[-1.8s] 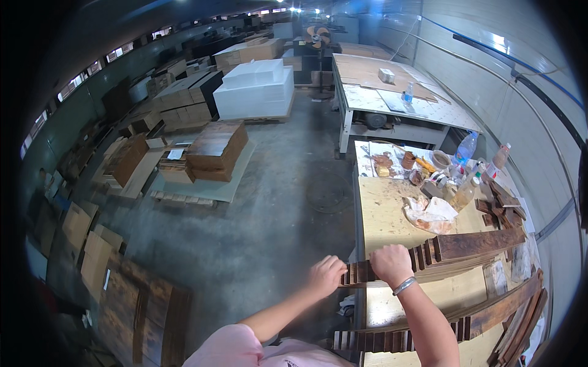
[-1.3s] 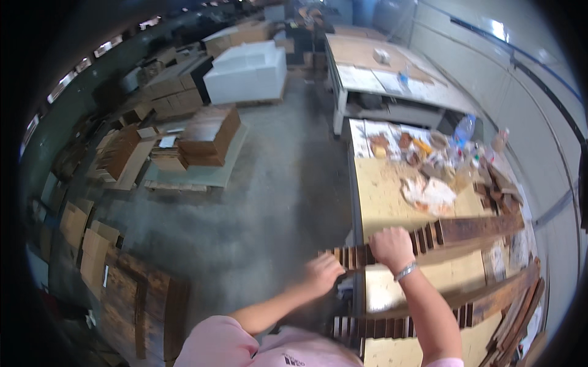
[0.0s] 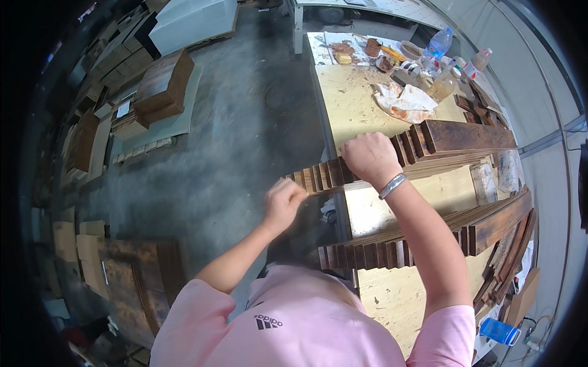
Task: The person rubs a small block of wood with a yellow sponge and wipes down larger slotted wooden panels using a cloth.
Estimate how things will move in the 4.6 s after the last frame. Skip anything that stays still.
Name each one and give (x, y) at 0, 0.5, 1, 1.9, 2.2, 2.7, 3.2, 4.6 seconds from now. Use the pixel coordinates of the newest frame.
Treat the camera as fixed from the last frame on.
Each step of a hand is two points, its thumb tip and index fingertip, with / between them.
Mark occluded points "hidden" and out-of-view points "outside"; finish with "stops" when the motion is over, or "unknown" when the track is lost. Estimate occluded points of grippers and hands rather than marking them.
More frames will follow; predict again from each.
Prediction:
left hand: (303, 192)/(299, 193) (303, 185)/(302, 183) (295, 186)/(291, 186) (295, 192)/(291, 192) (291, 191)/(286, 191) (292, 191)/(289, 191) (285, 180)/(283, 180) (291, 190)/(288, 188)
right hand: (342, 151)/(354, 155) (331, 190)/(326, 172) (332, 180)/(330, 176) (334, 184)/(329, 174) (334, 183)/(331, 176) (336, 185)/(331, 173) (336, 185)/(331, 171) unknown

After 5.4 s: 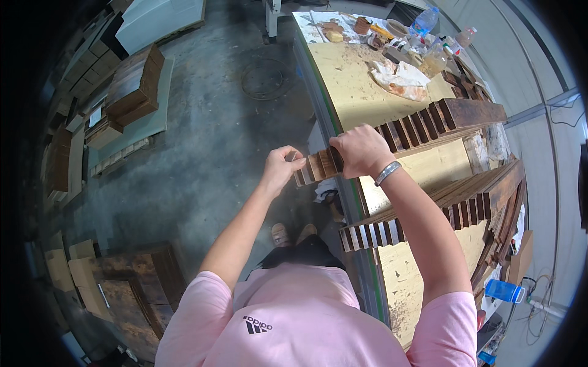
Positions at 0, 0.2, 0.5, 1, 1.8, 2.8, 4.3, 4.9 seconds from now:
stained white cloth: (400, 79) (400, 79) (400, 79) (400, 79) (400, 79) (437, 74) (290, 168) (255, 212)
left hand: (304, 159)/(300, 161) (301, 158)/(299, 161) (291, 152)/(292, 156) (302, 136)/(303, 140) (349, 105)/(344, 107) (416, 71)/(436, 63) (294, 166)/(295, 167) (245, 199)/(252, 201)
right hand: (351, 162)/(344, 152) (350, 162)/(344, 154) (348, 163)/(343, 156) (333, 160)/(339, 134) (442, 87)/(446, 100) (447, 102)/(448, 116) (428, 92)/(434, 94) (467, 113)/(480, 104)

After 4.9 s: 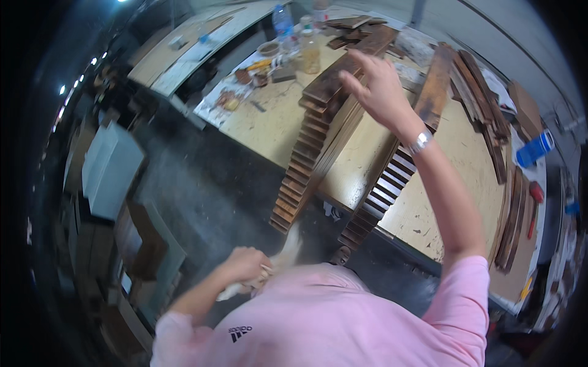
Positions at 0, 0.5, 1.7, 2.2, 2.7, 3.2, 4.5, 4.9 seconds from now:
stained white cloth: (271, 268) (281, 210) (262, 54) (316, 236) (322, 235) (336, 235) (297, 124) (297, 124)
yellow sponge with brown-stained face: (231, 104) (231, 104) (231, 104) (231, 104) (231, 104) (231, 104) (241, 101) (231, 87)
left hand: (259, 264)/(266, 262) (266, 226)/(268, 181) (299, 134)/(307, 114) (306, 228)/(320, 221) (311, 231)/(321, 221) (327, 232)/(339, 222) (246, 108)/(240, 100) (233, 91)/(231, 90)
right hand: (337, 82)/(346, 59) (295, 231)/(292, 218) (426, 234)/(419, 233) (388, 210)/(398, 211) (392, 200)/(398, 208) (393, 191)/(398, 208) (400, 229)/(401, 232) (366, 234)/(368, 234)

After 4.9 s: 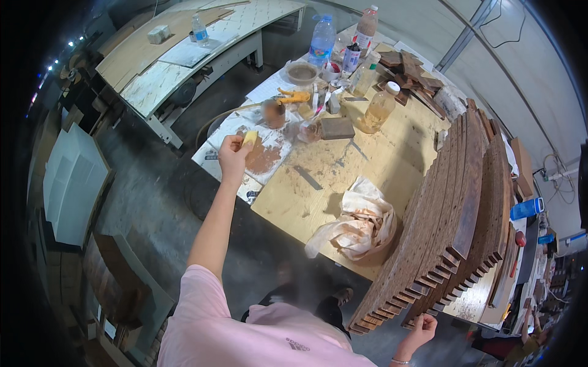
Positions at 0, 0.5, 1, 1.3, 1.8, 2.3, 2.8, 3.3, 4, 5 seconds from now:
yellow sponge with brown-stained face: (249, 139) (311, 196) (322, 278) (282, 244) (251, 201) (256, 199) (266, 207) (293, 243) (296, 226) (291, 223)
small metal blade strip: hidden (227, 164) (227, 164) (231, 161) (229, 150) (228, 148) hidden hidden hidden hidden
small clear bottle with green label: (365, 75) (365, 75) (365, 75) (365, 75) (365, 75) (365, 75) (365, 75) (365, 75) (349, 69) (226, 153)
left hand: (249, 144)/(245, 141) (295, 191)/(310, 192) (286, 244)/(288, 247) (229, 169)/(226, 166) (225, 156)/(225, 159) (223, 154)/(225, 151) (309, 110)/(313, 103) (356, 99)/(365, 90) (351, 68)/(348, 67) (229, 166)/(226, 152)
right hand: (419, 317)/(422, 318) (371, 319)/(375, 311) (322, 288)/(325, 263) (282, 247)/(286, 231) (248, 202)/(257, 191) (252, 200)/(259, 190) (263, 206)/(270, 198) (293, 242)/(301, 234) (296, 230)/(304, 223) (289, 225)/(294, 213)

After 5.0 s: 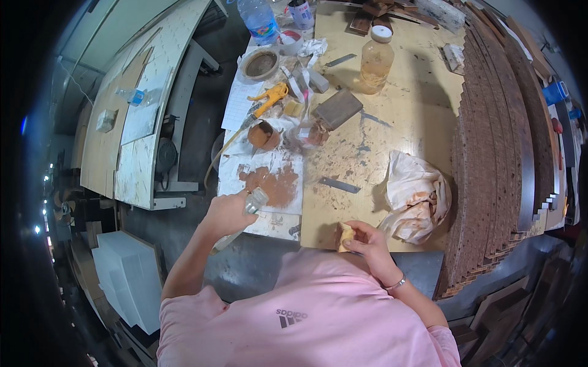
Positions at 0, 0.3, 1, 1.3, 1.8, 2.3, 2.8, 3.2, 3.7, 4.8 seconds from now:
yellow sponge with brown-stained face: (345, 237) (344, 236) (344, 233) (345, 231) (355, 229) (351, 223) (346, 217) (316, 213) (301, 218) (300, 169)
small clear bottle with green label: (243, 216) (237, 213) (238, 209) (234, 208) (295, 31) (331, 38) stops
left hand: (254, 216)/(242, 201) (246, 213)/(234, 201) (249, 208)/(236, 195) (246, 206)/(232, 196) (303, 32)/(298, 22) (342, 34)/(324, 23) (243, 124)/(240, 120) (237, 193)/(234, 190) (235, 196)/(233, 195) (258, 127)/(259, 127)
right hand: (344, 244)/(343, 226) (344, 242)/(342, 224) (343, 239)/(340, 223) (345, 237)/(342, 221) (353, 234)/(352, 218) (355, 225)/(354, 210) (348, 219)/(342, 204) (320, 212)/(313, 202) (304, 216)/(297, 210) (308, 163)/(300, 168)

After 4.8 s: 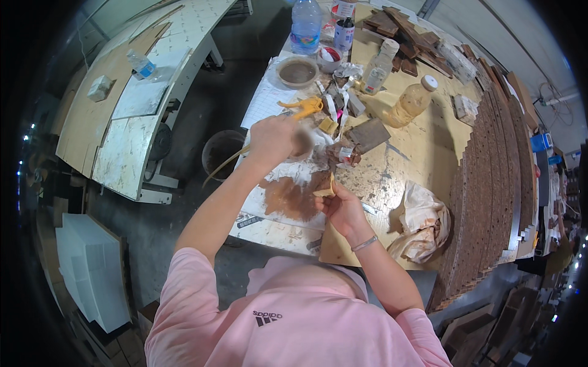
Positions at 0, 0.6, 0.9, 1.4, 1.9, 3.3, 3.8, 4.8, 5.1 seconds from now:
yellow sponge with brown-stained face: (324, 185) (316, 176) (312, 173) (342, 198) (326, 210) (290, 195) (294, 213) (305, 213) (306, 207)
small metal blade strip: hidden (274, 129) (271, 144) (265, 193) (272, 207) hidden (258, 202) stops
left hand: (293, 136)/(294, 136) (269, 134)/(267, 133) (266, 144)/(265, 144) (259, 188)/(258, 189) (266, 203)/(263, 200) (291, 206)/(287, 203) (298, 220)/(292, 217) (302, 214)/(299, 208) (306, 213)/(302, 207)
right hand: (334, 181)/(325, 185) (327, 174)/(317, 174) (322, 171)/(311, 171) (352, 199)/(340, 194) (335, 211)/(324, 203) (320, 254)/(318, 239) (319, 255)/(313, 237) (319, 261)/(314, 248) (321, 266)/(317, 253)

